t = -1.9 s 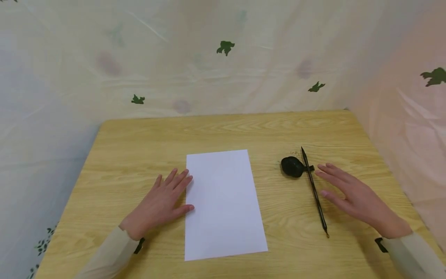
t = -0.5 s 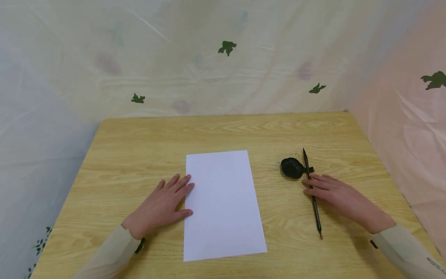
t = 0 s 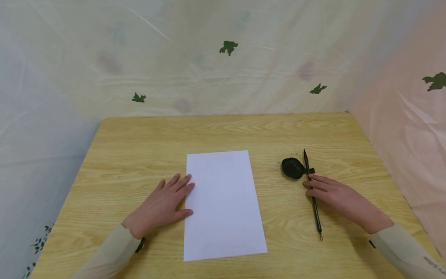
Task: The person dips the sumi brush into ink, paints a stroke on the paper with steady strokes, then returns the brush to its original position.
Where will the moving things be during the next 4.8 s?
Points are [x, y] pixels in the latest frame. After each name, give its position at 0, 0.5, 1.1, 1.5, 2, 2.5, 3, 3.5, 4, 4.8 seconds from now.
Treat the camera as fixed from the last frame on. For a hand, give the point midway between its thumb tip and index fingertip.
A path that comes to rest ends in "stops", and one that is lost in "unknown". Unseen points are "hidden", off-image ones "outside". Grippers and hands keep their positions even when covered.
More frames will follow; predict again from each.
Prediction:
black sumi brush: [313, 194] [314, 190] [320, 182] [323, 179] [334, 169] [341, 158] [346, 148] [338, 144] [333, 145] [330, 147]
right hand: [314, 195] [317, 189] [321, 181] [322, 175] [325, 165] [332, 157] [340, 147] [332, 145] [327, 147] [326, 147]

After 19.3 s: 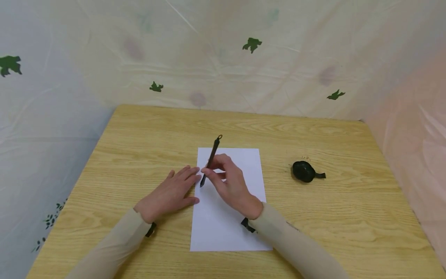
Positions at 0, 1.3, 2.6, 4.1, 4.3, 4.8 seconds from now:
black sumi brush: [210, 161] [206, 166] [213, 167] [219, 167] stops
right hand: [207, 167] [204, 171] [211, 172] [217, 172] [218, 173] [221, 173]

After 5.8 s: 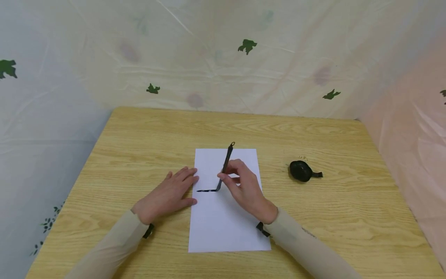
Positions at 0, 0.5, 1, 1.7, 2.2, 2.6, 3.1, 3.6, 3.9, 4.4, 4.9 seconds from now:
black sumi brush: [225, 167] [227, 167] [229, 167] [233, 167] [235, 167] [237, 167] [240, 167] [242, 168] [244, 168] [246, 168] [249, 168]
right hand: [222, 173] [224, 172] [226, 172] [229, 173] [231, 173] [233, 174] [236, 174] [238, 174] [239, 174] [241, 174] [244, 174]

